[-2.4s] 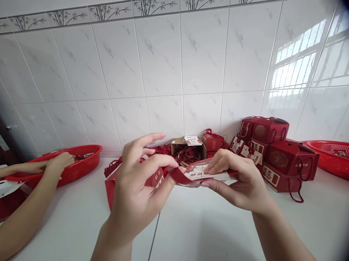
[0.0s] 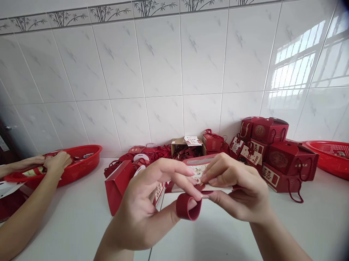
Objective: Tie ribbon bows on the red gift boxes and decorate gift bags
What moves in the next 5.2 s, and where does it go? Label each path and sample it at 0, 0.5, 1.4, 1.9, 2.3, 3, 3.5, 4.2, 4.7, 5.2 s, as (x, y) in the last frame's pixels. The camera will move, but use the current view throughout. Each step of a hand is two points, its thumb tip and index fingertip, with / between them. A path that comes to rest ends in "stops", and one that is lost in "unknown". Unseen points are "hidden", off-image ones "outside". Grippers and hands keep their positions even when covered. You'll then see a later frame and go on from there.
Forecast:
red gift bag with wedding card and red ribbon loop: (197, 176) (200, 175) (169, 203) (243, 145) (237, 155) (234, 157) stops
plain red gift bag: (118, 187) (118, 187) (118, 187) (118, 187) (118, 187) (118, 187) (126, 187) hidden hidden (156, 173)
left hand: (190, 198)/(194, 177) (191, 199)/(198, 166) (174, 162)/(162, 146) unknown
right hand: (204, 193)/(214, 197) (205, 192)/(218, 200) (179, 200)/(181, 174) (245, 141)/(253, 141) (236, 158)/(240, 157) (225, 142)/(229, 137) (212, 150)/(211, 151) (196, 160)/(192, 150) (194, 160)/(194, 152) (202, 150)/(195, 153)

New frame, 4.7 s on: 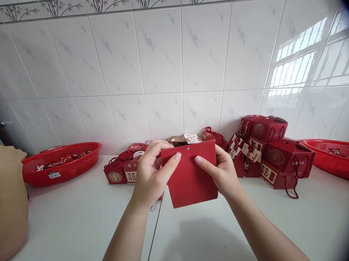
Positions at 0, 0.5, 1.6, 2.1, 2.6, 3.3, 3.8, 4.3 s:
plain red gift bag: (190, 174) (160, 171) hidden (141, 171) (190, 184) (183, 189) stops
gold ribbon strip: hidden hidden hidden (187, 155) (209, 166) (201, 182) (195, 191) (197, 186)
left hand: (181, 151)/(177, 154) (144, 141)/(139, 149) unknown
right hand: (196, 158)/(196, 150) (202, 148)/(195, 151) (180, 164)/(182, 161) (188, 150)/(187, 149) (215, 154)/(211, 147) (196, 172)/(192, 165) (201, 185)/(200, 185) (203, 183)/(202, 184)

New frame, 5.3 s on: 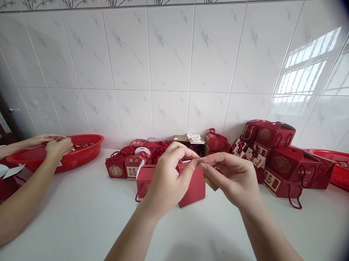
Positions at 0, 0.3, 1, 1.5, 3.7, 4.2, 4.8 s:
plain red gift bag: (192, 187) (191, 183) (185, 171) (205, 174) hidden hidden (154, 164)
gold ribbon strip: (210, 181) (219, 177) (216, 169) (211, 178) hidden (226, 191) (217, 203)
white wedding couple card: hidden hidden hidden hidden (193, 139) (201, 188) (199, 186)
left hand: (197, 157)/(201, 162) (189, 158)/(181, 147) (187, 153)/(182, 151) (198, 155)/(191, 153) unknown
right hand: (202, 168)/(201, 164) (218, 160)/(220, 160) (221, 155)/(221, 154) (209, 162)/(213, 162) (196, 143)/(197, 140) (212, 166)/(207, 169) (191, 186)/(201, 181)

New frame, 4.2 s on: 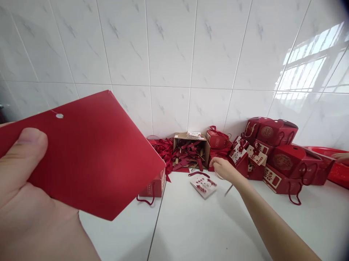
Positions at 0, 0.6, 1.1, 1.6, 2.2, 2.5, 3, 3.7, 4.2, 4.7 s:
plain red gift bag: hidden (159, 166) (189, 185) (195, 196) (192, 186) (203, 188) (209, 190) (207, 216) (206, 224) (205, 220)
gold ribbon strip: (228, 189) (219, 201) (228, 183) (229, 186) (222, 192) (225, 189) (229, 183) (237, 173) (230, 171) (225, 170)
white wedding couple card: (203, 186) (201, 184) (216, 154) (218, 148) (204, 164) (208, 169) (211, 173) (222, 198) (221, 205) (217, 200)
right hand: (214, 164)/(209, 167) (194, 184)/(202, 178) (213, 150)/(217, 141) (215, 150)/(217, 138) (208, 160)/(210, 149) (218, 152)/(219, 156) (223, 153)/(220, 153) (262, 161)/(242, 137) (232, 175)/(212, 151) (228, 169)/(213, 149)

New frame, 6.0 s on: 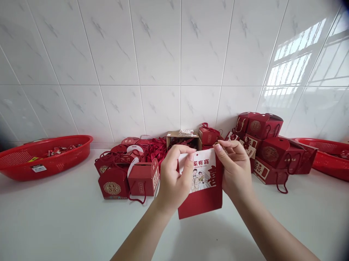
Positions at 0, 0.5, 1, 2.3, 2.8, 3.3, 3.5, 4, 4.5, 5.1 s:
plain red gift bag: (200, 186) (200, 187) (197, 182) (199, 175) (204, 180) (203, 183) (203, 179) (219, 182) (207, 194) (217, 170)
gold ribbon strip: hidden hidden (202, 166) (203, 162) (206, 164) (200, 161) (204, 154) (194, 162) (189, 176) (196, 177)
white wedding couple card: (201, 171) (202, 172) (199, 167) (199, 166) (204, 171) (200, 170) (202, 167) (217, 177) (206, 188) (215, 168)
left hand: (193, 155)/(195, 155) (195, 156)/(195, 156) (192, 158)/(194, 149) (193, 165)/(200, 161) (204, 170)/(204, 160) (198, 164)/(185, 141) (198, 161)/(180, 140) (178, 155)/(175, 154) (197, 157)/(200, 155) (211, 170)/(214, 170)
right hand: (217, 145)/(222, 146) (213, 147)/(216, 147) (202, 166)/(202, 166) (203, 165)/(203, 165) (203, 166)/(211, 161) (198, 164)/(211, 167) (202, 159)/(213, 159) (214, 170)/(226, 166) (207, 189)/(217, 183) (210, 178)/(220, 181)

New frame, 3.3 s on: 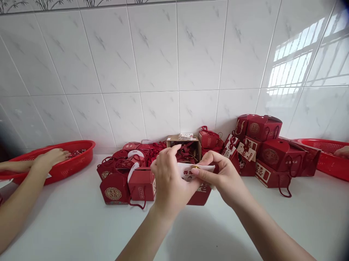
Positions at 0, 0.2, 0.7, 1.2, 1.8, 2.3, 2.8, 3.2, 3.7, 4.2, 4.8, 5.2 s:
plain red gift bag: (198, 188) (199, 185) (214, 188) (201, 200) (210, 176) (211, 176) (207, 174) (197, 166) (195, 166) (196, 180) (196, 198) (198, 198)
gold ribbon strip: (195, 167) (199, 160) (189, 168) (183, 183) (190, 184) (192, 184) (192, 188) (198, 193) (196, 190) (192, 175) (187, 165) (188, 162)
white wedding couple card: (195, 176) (198, 172) (211, 183) (200, 194) (209, 174) (209, 174) (206, 171) (200, 165) (199, 165) (200, 176) (195, 187) (195, 190)
left hand: (195, 169)/(180, 147) (195, 167)/(176, 147) (173, 162)/(170, 161) (191, 164)/(195, 161) (204, 176)/(208, 176) (201, 178)/(206, 173) (198, 177)/(201, 180) (198, 185)/(207, 181) (191, 187)/(199, 174) (186, 172)/(190, 160) (192, 172)/(195, 158) (193, 166)/(192, 170)
right hand: (193, 170)/(206, 173) (197, 165)/(209, 165) (208, 176)/(220, 172) (201, 195)/(211, 189) (204, 184)/(213, 187) (203, 184)/(215, 186) (203, 183)/(212, 185) (207, 179)/(214, 186) (208, 180)/(214, 188) (196, 175)/(207, 167) (192, 174)/(205, 163) (189, 178)/(199, 169)

